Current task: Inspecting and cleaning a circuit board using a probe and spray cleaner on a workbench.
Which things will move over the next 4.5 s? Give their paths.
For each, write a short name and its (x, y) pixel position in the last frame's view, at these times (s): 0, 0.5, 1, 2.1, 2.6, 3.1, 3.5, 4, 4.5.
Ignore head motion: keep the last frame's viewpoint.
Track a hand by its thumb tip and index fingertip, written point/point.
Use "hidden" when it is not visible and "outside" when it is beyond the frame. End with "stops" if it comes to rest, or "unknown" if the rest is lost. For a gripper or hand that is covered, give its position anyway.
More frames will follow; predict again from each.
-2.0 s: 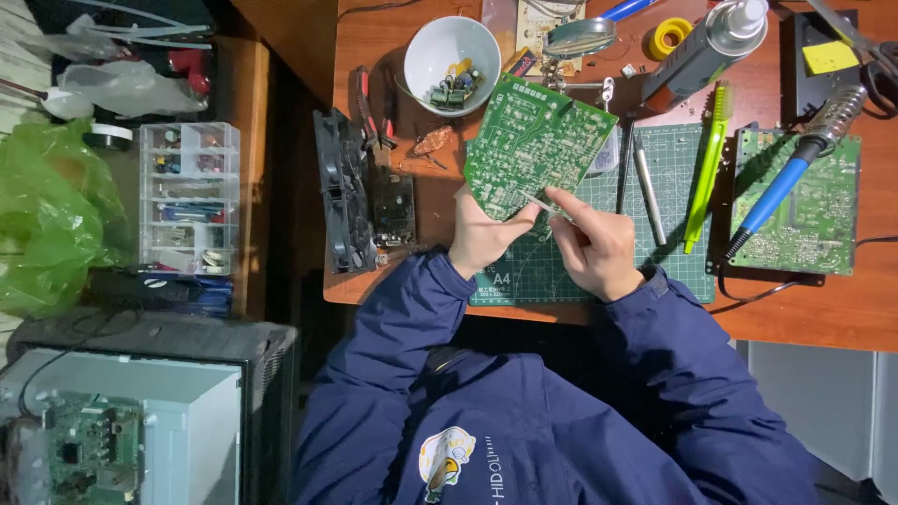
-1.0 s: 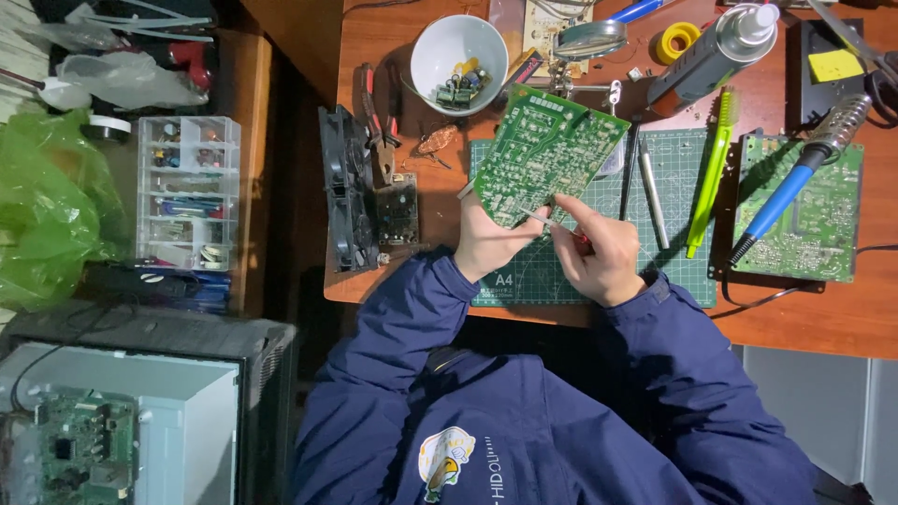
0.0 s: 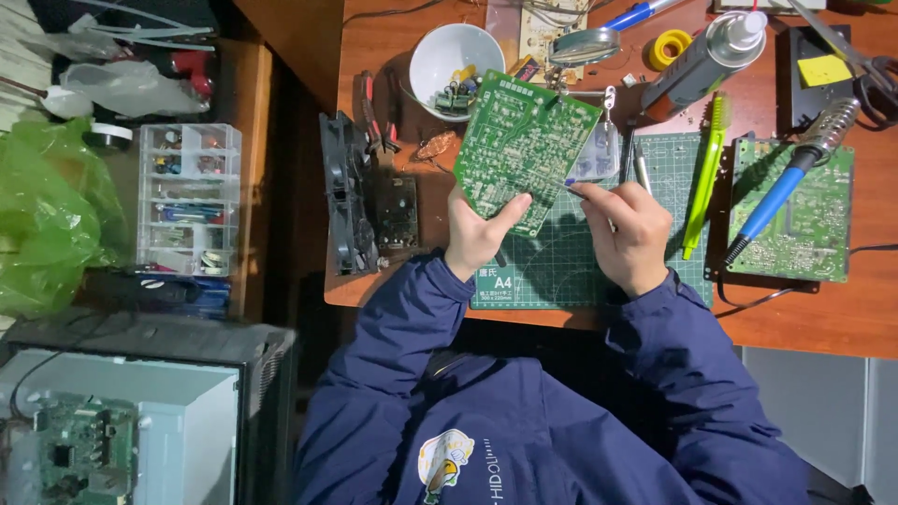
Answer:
green circuit board with cut corner: (526, 151) (517, 147) (514, 147) (521, 150) (508, 150) (505, 148) (508, 149) (513, 150) (516, 149)
red-handled metal probe: (589, 201) (575, 194) (574, 191) (568, 200) stops
left hand: (532, 203)/(491, 154) (527, 199)/(489, 147) (516, 195)/(482, 146) (530, 201)/(495, 155) (516, 200)/(478, 158) (517, 196)/(479, 156) (520, 195)/(477, 157) (515, 194)/(480, 154) (513, 196)/(481, 156)

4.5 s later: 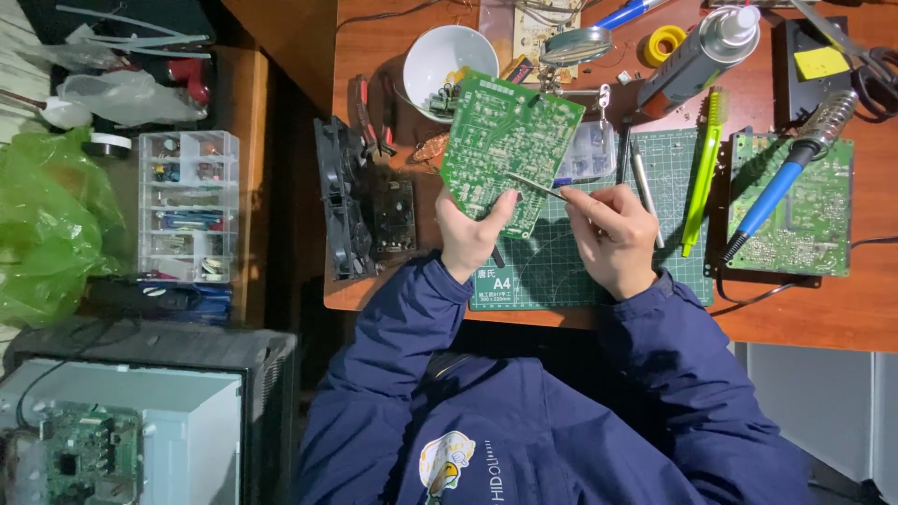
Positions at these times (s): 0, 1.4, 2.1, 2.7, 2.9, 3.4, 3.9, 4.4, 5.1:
green circuit board with cut corner: (511, 150) (523, 159) (521, 157) (495, 150) (488, 147) (487, 148) (488, 147) (488, 149) (507, 153)
red-handled metal probe: (563, 198) (563, 196) (568, 201) (587, 196) (583, 196) (567, 207) (578, 199) stops
left hand: (508, 197)/(476, 158) (527, 199)/(497, 169) (528, 199)/(490, 163) (494, 184)/(464, 146) (485, 186)/(452, 153) (486, 186)/(455, 146) (488, 186)/(459, 147) (488, 187)/(461, 149) (501, 195)/(479, 156)
right hand: (576, 202)/(565, 193) (577, 201)/(567, 193) (574, 202)/(567, 197) (595, 196)/(586, 193) (592, 194)/(583, 197) (576, 205)/(573, 208) (590, 195)/(583, 199) stops

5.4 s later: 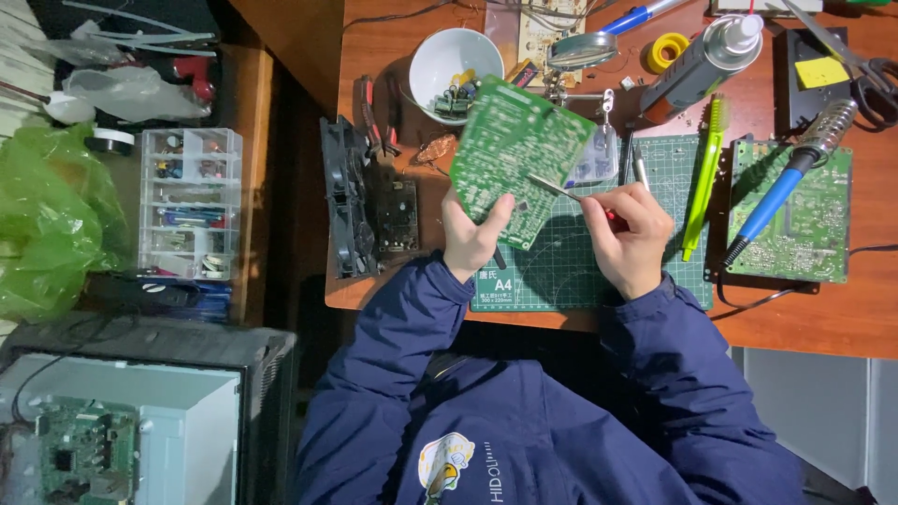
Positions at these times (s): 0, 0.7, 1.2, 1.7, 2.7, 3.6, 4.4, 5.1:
green circuit board with cut corner: (519, 160) (535, 168) (544, 174) (540, 168) (540, 169) (542, 170) (548, 175) (549, 171)
left hand: (511, 196)/(493, 160) (520, 205)/(509, 183) (526, 201)/(520, 187) (524, 200)/(521, 184) (521, 201)/(524, 191) (529, 199)/(515, 171) (530, 217)/(518, 203) (527, 217)/(526, 202)

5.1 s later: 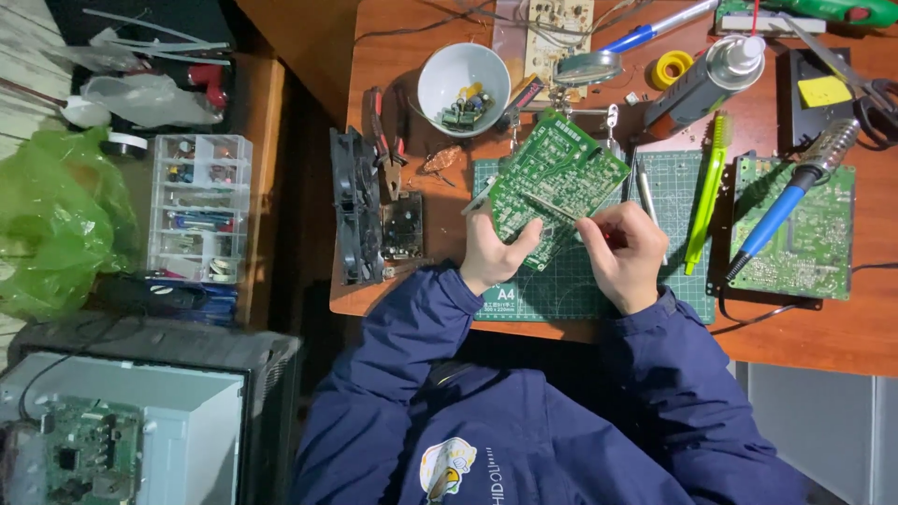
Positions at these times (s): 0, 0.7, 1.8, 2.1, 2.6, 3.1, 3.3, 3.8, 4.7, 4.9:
green circuit board with cut corner: (554, 185) (550, 177) (537, 156) (540, 155) (518, 146) (522, 148) (526, 149) (520, 153) (540, 159) (546, 162)
red-handled metal probe: (575, 220) (581, 217) (588, 222) (591, 223) (583, 226) (568, 232) (569, 232) (583, 226) (615, 213) (612, 213)
left hand: (532, 230)/(531, 215) (525, 207)/(521, 170) (511, 211)/(510, 180) (515, 212)/(512, 174) (510, 207)/(492, 161) (507, 202)/(486, 159) (513, 204)/(491, 156) (507, 210)/(491, 170) (522, 217)/(508, 172) (535, 228)/(515, 176)
right hand: (580, 215)/(589, 225) (587, 210)/(592, 222) (595, 216)/(600, 229) (597, 214)/(602, 228) (586, 217)/(597, 230) (572, 225)/(589, 235) (574, 227)/(595, 238) (588, 220)/(606, 231) (569, 228)/(569, 222) (569, 231)/(572, 225)

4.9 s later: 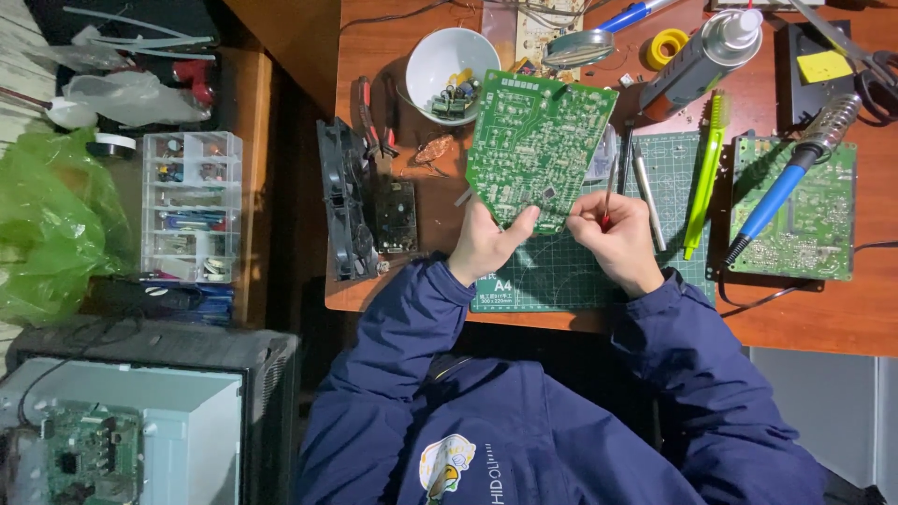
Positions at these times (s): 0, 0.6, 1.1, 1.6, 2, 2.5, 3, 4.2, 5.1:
green circuit board with cut corner: (539, 150) (546, 154) (553, 159) (554, 158) (514, 140) (507, 142) (519, 146) (528, 156) (530, 155)
red-handled metal probe: (608, 201) (591, 212) (585, 211) (581, 221) (577, 208) (555, 209) (568, 203) (587, 191) (605, 187)
left hand: (530, 218)/(508, 166) (534, 226)/(520, 200) (543, 222)/(521, 231) (540, 225)/(532, 184) (529, 214)/(492, 152) (527, 210)/(480, 150) (530, 215)/(495, 157) stops
right hand: (564, 221)/(567, 214) (561, 217)/(575, 221) (568, 213)/(579, 225) (568, 216)/(579, 230) (583, 204)/(578, 218) (561, 209)/(564, 217) (576, 201)/(572, 212) (596, 188)/(597, 212) (604, 193)/(603, 213)

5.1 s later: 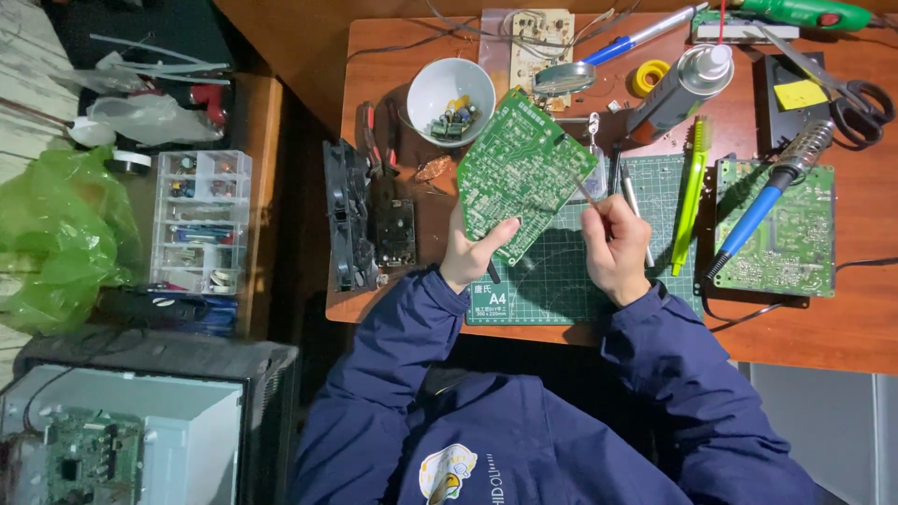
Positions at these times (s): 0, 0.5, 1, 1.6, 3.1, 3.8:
red-handled metal probe: (593, 205) (568, 220) (578, 222) (568, 220) (559, 223) (556, 222)
left hand: (529, 227)/(491, 171) (515, 223)/(487, 175) (522, 224)/(496, 177) (524, 221)/(500, 178) (513, 218)/(485, 170) (515, 220)/(499, 174)
right hand: (592, 210)/(592, 229) (567, 223)/(565, 231) (579, 220)/(578, 230) (572, 222)/(567, 226) (565, 227)/(558, 232) (560, 227)/(554, 228)

